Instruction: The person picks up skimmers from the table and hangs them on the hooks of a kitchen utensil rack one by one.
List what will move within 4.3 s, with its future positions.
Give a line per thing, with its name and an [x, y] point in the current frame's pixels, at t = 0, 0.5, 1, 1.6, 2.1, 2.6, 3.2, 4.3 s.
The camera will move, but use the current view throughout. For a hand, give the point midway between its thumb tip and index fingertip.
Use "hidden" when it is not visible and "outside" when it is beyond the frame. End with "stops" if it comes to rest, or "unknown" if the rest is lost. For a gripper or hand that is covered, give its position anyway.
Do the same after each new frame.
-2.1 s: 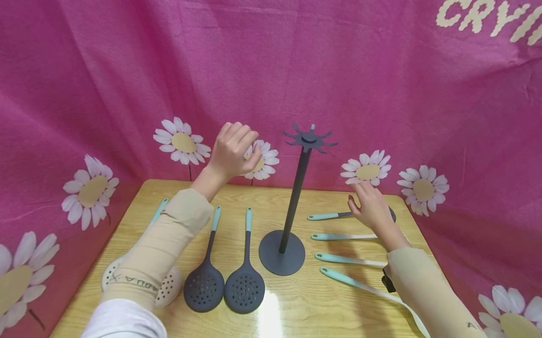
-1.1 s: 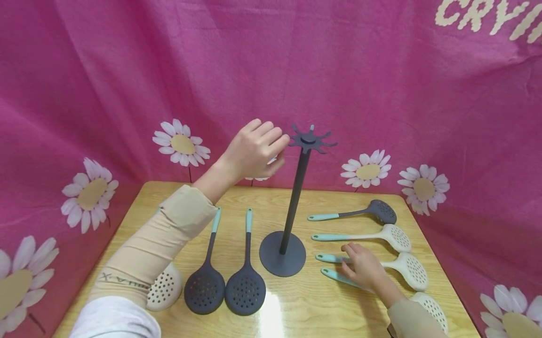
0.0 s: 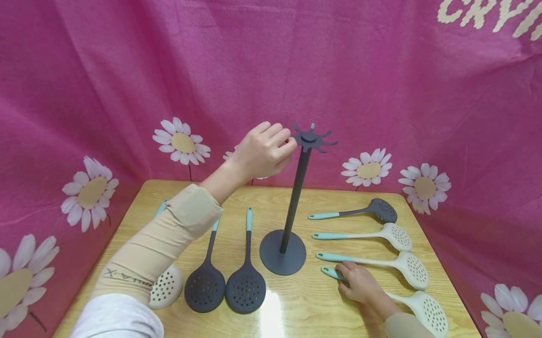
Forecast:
cream skimmer with mint handle: [394, 297] [392, 296] [390, 280] [377, 234] [375, 218] [358, 192] [344, 181] [322, 185]
right hand: [338, 270] [339, 271] [348, 251] [358, 208] [356, 177] [347, 157] [337, 148] [322, 154]

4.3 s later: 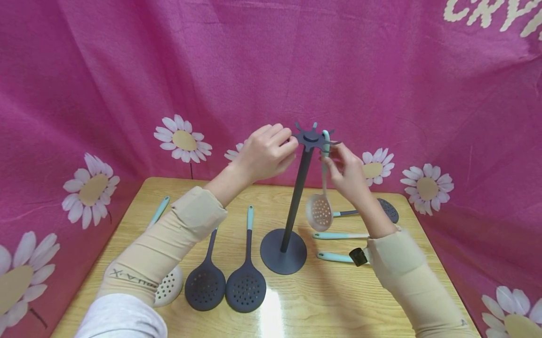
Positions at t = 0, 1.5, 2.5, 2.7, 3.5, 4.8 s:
cream skimmer with mint handle: [324, 185] [310, 186] stops
right hand: [324, 154] [319, 155] [330, 185] [330, 201] [334, 246] [338, 252]

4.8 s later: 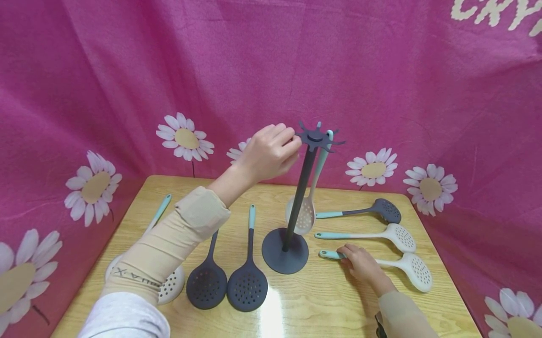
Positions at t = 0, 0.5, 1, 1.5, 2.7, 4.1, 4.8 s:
cream skimmer with mint handle: [379, 262] [386, 253] [396, 238] [395, 220] [363, 200] [339, 195] [327, 194]
right hand: [340, 252] [351, 238] [366, 216] [375, 194] [358, 168] [335, 166] [330, 166]

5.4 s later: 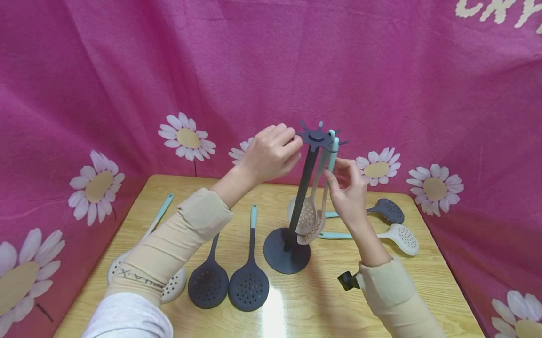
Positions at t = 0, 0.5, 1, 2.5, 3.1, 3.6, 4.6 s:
right hand: [330, 167] [329, 166] [338, 165] [334, 220] [334, 232] [335, 232] [333, 225]

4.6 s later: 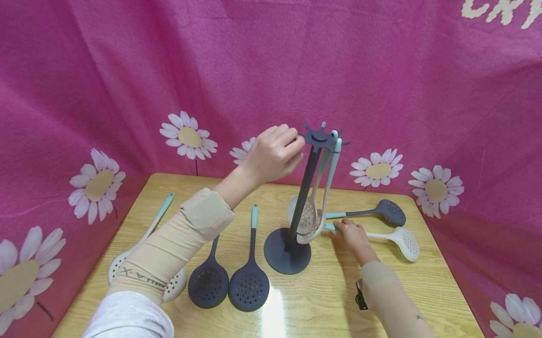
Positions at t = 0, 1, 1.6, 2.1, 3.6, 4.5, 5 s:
cream skimmer with mint handle: [374, 236] [374, 218] [370, 211] [364, 207] [337, 207] [325, 204] [319, 202]
right hand: [334, 226] [354, 195] [355, 179] [356, 174] [334, 172] [326, 171] [325, 171]

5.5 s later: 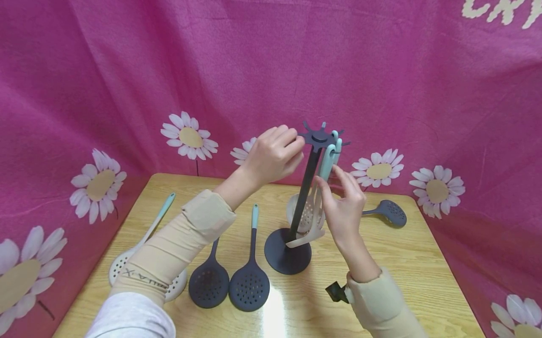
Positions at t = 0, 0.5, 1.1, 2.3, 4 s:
left hand: [303, 146] [303, 146] [295, 147] [46, 234] [44, 234]
right hand: [323, 171] [324, 173] [341, 188] [317, 243] [298, 255]

